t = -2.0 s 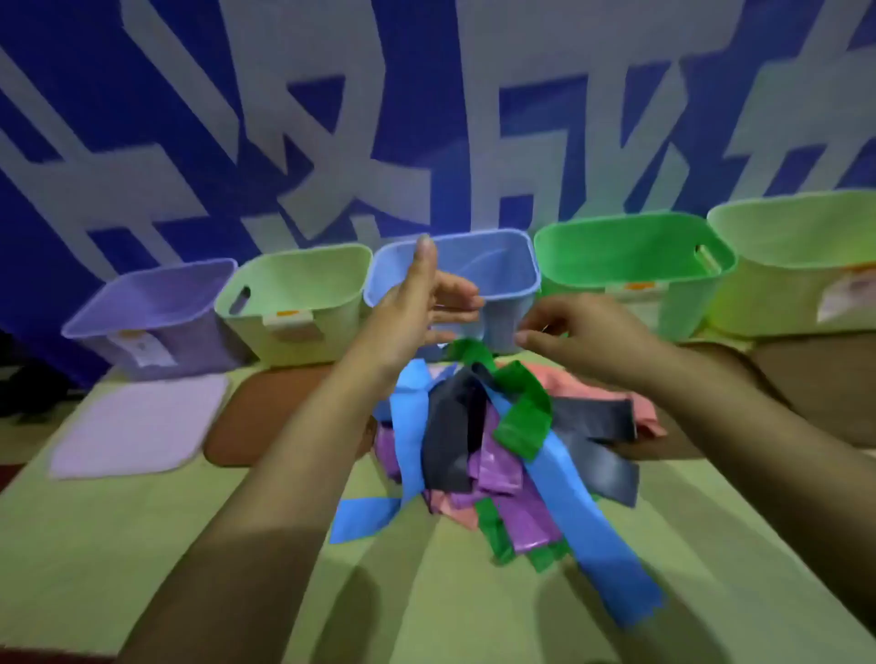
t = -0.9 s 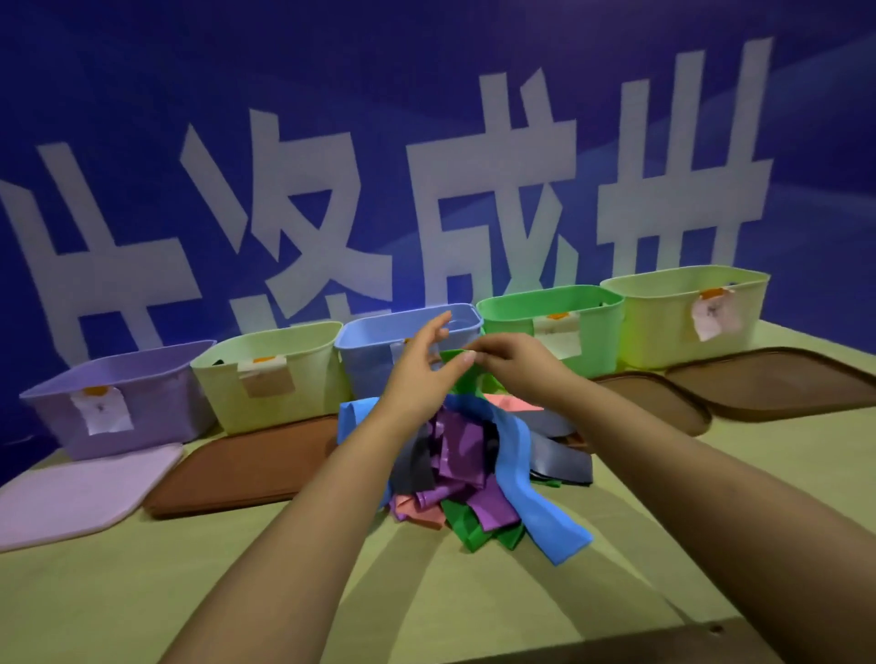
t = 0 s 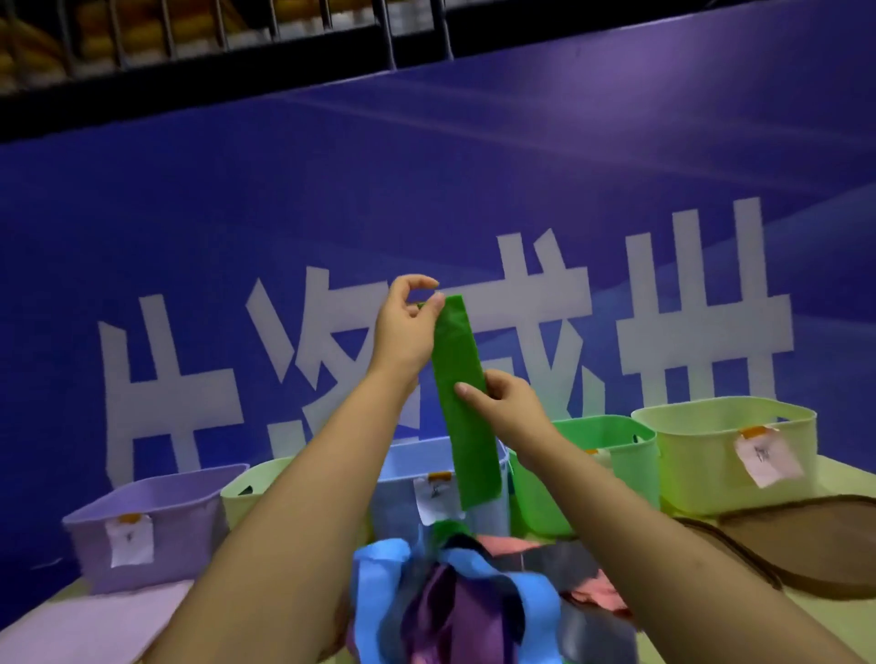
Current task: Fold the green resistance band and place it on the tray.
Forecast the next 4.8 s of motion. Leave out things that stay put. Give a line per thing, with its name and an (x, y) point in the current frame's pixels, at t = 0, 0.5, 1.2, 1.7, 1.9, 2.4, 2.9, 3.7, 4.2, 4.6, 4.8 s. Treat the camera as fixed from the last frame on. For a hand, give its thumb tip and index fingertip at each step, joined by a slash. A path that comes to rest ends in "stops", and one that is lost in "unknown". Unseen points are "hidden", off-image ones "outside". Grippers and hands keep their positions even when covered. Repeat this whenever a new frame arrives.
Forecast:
green resistance band: (467, 404) (422, 540) outside outside outside outside outside outside outside outside (402, 632)
green resistance band: outside outside outside outside outside outside outside (467, 532) (468, 492) (445, 491) (447, 522)
left hand: (440, 297)/(441, 290) (382, 348)/(417, 337) (354, 508)/(387, 476) (363, 498)/(363, 460) (350, 492)/(348, 455) (331, 514)/(338, 499) (358, 560)/(374, 540) (373, 534)/(384, 509) (372, 527)/(381, 510) (377, 449)/(379, 443) (420, 455)/(406, 432)
right hand: (456, 386)/(456, 389) (414, 521)/(411, 502) outside outside outside outside outside (458, 450)/(468, 455) (451, 405)/(453, 399) (424, 400)/(426, 394) (411, 447)/(410, 436)

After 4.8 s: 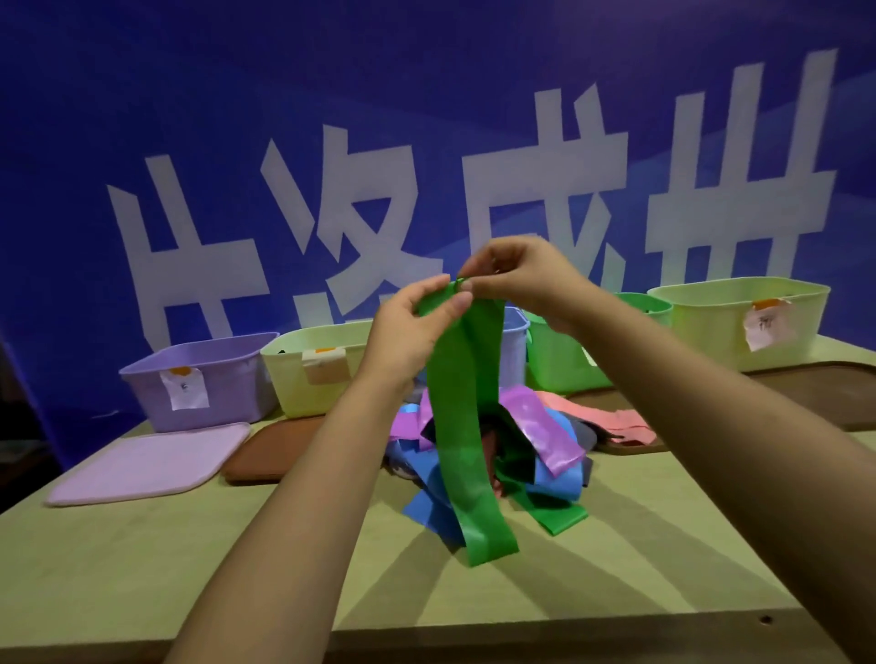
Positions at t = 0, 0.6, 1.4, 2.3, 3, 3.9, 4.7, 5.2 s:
green resistance band: (460, 427) (469, 434) (443, 348) (416, 405) (495, 560) (512, 532) (479, 524) (472, 485)
green resistance band: (486, 359) (489, 355) (469, 303) (507, 429) (506, 569) (528, 552) (482, 531) (475, 487)
left hand: (469, 294)/(451, 279) (465, 311)/(458, 304) (424, 204)/(416, 200) (438, 271)/(432, 262) (459, 390)/(474, 364) (460, 400)/(489, 389) (461, 392)/(464, 352) (476, 324)/(485, 271)
right hand: (460, 288)/(460, 276) (501, 404)/(493, 382) (513, 338)/(514, 320) (453, 252)/(451, 253) (515, 401)/(518, 393) (511, 418)/(513, 412) (506, 387)/(518, 376) (492, 316)/(546, 272)

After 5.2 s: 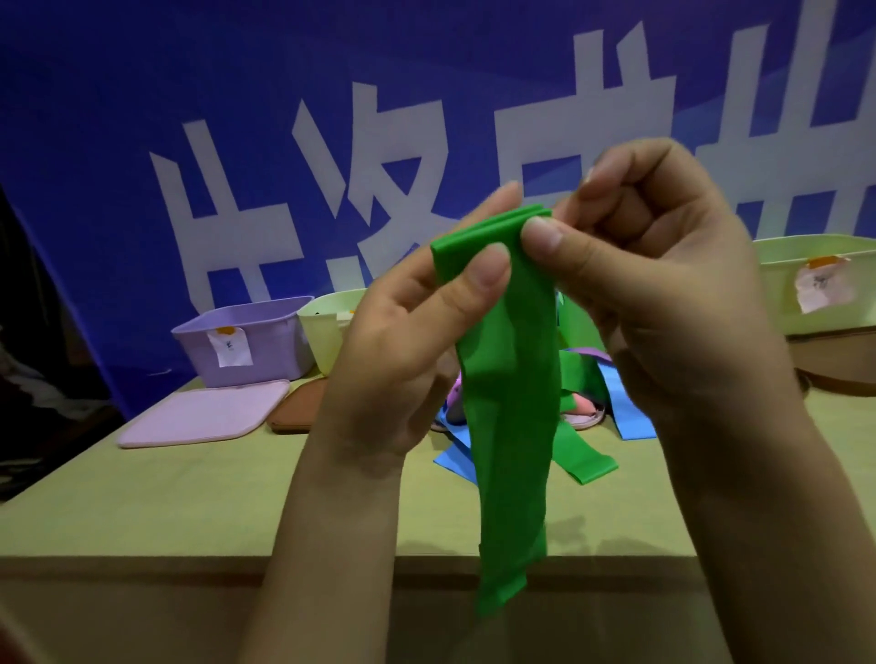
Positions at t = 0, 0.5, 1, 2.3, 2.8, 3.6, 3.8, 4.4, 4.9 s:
green resistance band: (509, 404) (483, 472) (470, 440) (459, 430) (451, 440) (442, 467) (440, 467) (434, 473) (440, 491)
green resistance band: (512, 404) (486, 472) (470, 440) (459, 430) (451, 440) (442, 467) (440, 467) (434, 473) (440, 491)
left hand: (517, 247)/(524, 204) (467, 293)/(499, 276) (417, 255)/(448, 244) (413, 258)/(448, 247) (408, 271)/(441, 263) (408, 320)/(439, 320) (399, 322)/(428, 321) (390, 327)/(419, 326) (417, 357)/(444, 356)
right hand: (531, 241)/(587, 195) (488, 441)/(463, 434) (506, 463)/(497, 443) (498, 488)/(505, 495) (473, 556)/(456, 535) (474, 598)/(470, 607) (480, 605)/(474, 618) (487, 624)/(497, 644) (529, 511)/(524, 526)

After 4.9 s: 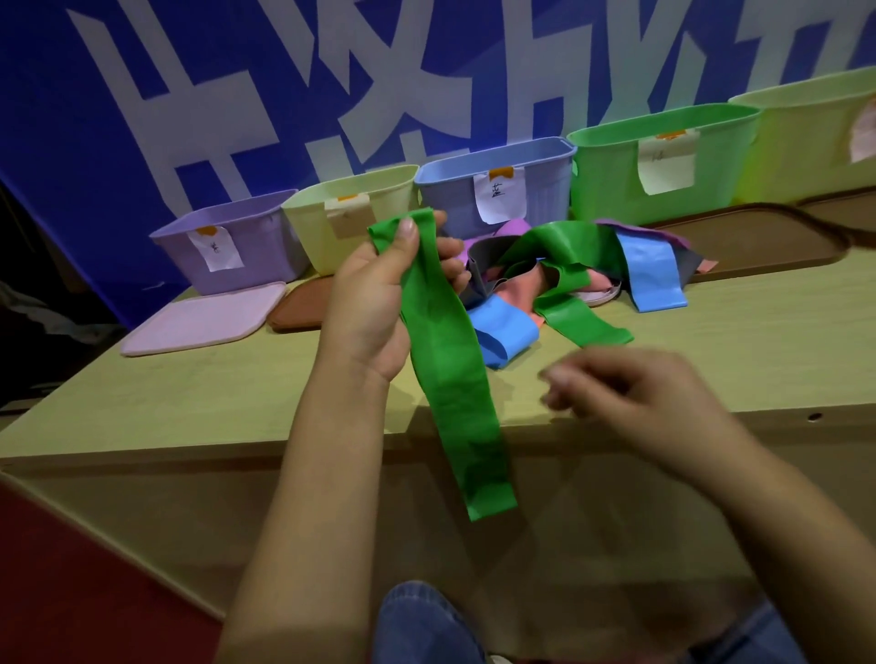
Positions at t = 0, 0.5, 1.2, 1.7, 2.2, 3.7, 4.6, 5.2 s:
green resistance band: (449, 367) (467, 378) (477, 371) (484, 386) (472, 367) (529, 380) (549, 363) (533, 385)
green resistance band: (449, 367) (470, 378) (482, 370) (496, 385) (486, 367) hidden hidden hidden
green resistance band: (568, 242) (564, 251) (547, 173) (529, 298) (540, 375) (538, 396) (551, 366) (532, 390)
left hand: (414, 223)/(445, 221) (442, 248)/(469, 246) (424, 222)/(452, 236) (440, 203)/(486, 211) (544, 260)/(524, 227) (505, 237)/(544, 228) (528, 215)/(546, 221) (516, 278)/(528, 244)
right hand: (546, 378)/(539, 394) (536, 234)/(541, 226) (521, 79)/(519, 96) (507, 244)/(530, 256) (587, 183)/(527, 219) (559, 254)/(572, 254) (555, 247)/(564, 247) (553, 298)/(584, 266)

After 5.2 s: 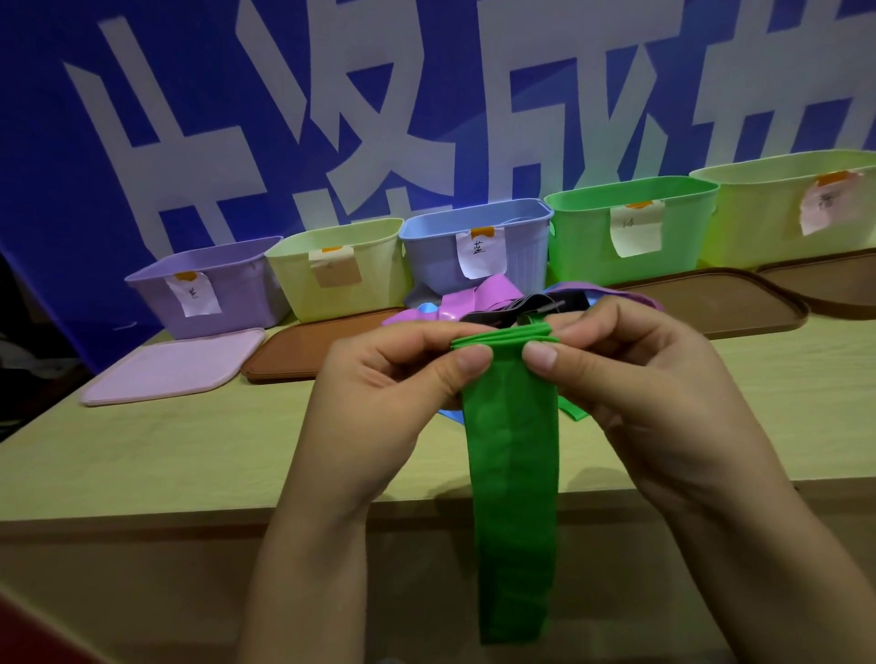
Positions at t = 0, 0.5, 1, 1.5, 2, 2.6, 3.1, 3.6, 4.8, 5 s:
green resistance band: (513, 479) (517, 484) (526, 500) (519, 485) (514, 510) (512, 477) (494, 437) (464, 403) (443, 432) (437, 408)
green resistance band: (513, 479) (517, 484) (526, 500) (519, 485) (514, 510) (512, 477) (494, 437) (464, 403) (443, 432) (437, 408)
left hand: (497, 361)/(508, 333) (495, 356)/(487, 337) (491, 361)/(486, 349) (494, 371)/(478, 355) (521, 389)/(515, 309) (518, 330)/(555, 294) (464, 264)/(521, 239) (425, 220)/(473, 199) (380, 230)/(428, 217) (376, 227)/(422, 215)
right hand: (533, 390)/(563, 357) (549, 389)/(528, 335) (529, 387)/(525, 348) (514, 385)/(523, 348) (522, 374)/(544, 321) (567, 298)/(563, 260) (500, 427)/(508, 422) (485, 464)/(458, 461) (497, 470)/(484, 463) (500, 469)/(481, 466)

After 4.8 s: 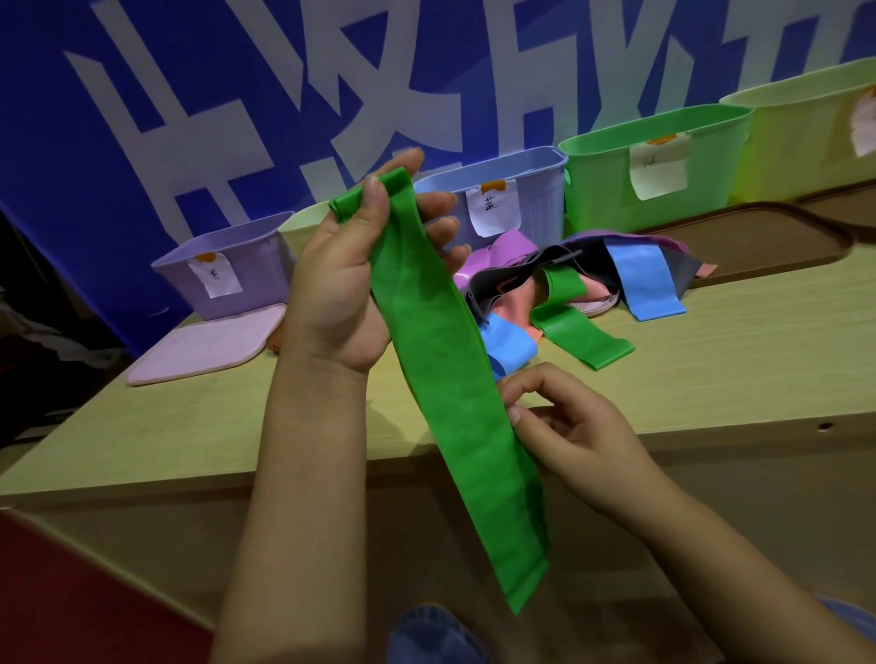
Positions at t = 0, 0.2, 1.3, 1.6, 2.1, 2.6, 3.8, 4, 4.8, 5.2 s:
green resistance band: (454, 383) (448, 361) (446, 369) (440, 371) (432, 383) (441, 404) (454, 400) (463, 404) stops
green resistance band: (454, 383) (448, 361) (446, 369) (440, 371) (432, 383) (441, 404) (458, 399) (467, 404) (472, 398) (476, 404)
green resistance band: (575, 329) (575, 329) (575, 329) (575, 329) (575, 329) (575, 329) (570, 323) (577, 327) (542, 216) (497, 214)
left hand: (378, 184)/(425, 166) (373, 182)/(419, 164) (365, 175)/(411, 153) (363, 191)/(409, 175) (350, 217)/(391, 202) (373, 249)/(409, 237) (425, 258)/(454, 242) (437, 260)/(468, 244) (422, 254)/(450, 246) (420, 247)/(461, 252)
right hand: (511, 418)/(498, 412) (514, 417)/(495, 415) (474, 460)/(460, 451) (482, 494)/(470, 500) (480, 512)/(475, 520) (484, 523)/(487, 540) (563, 261)/(578, 257) (543, 296)/(574, 275) (541, 128)/(557, 114) (500, 134)/(522, 122)

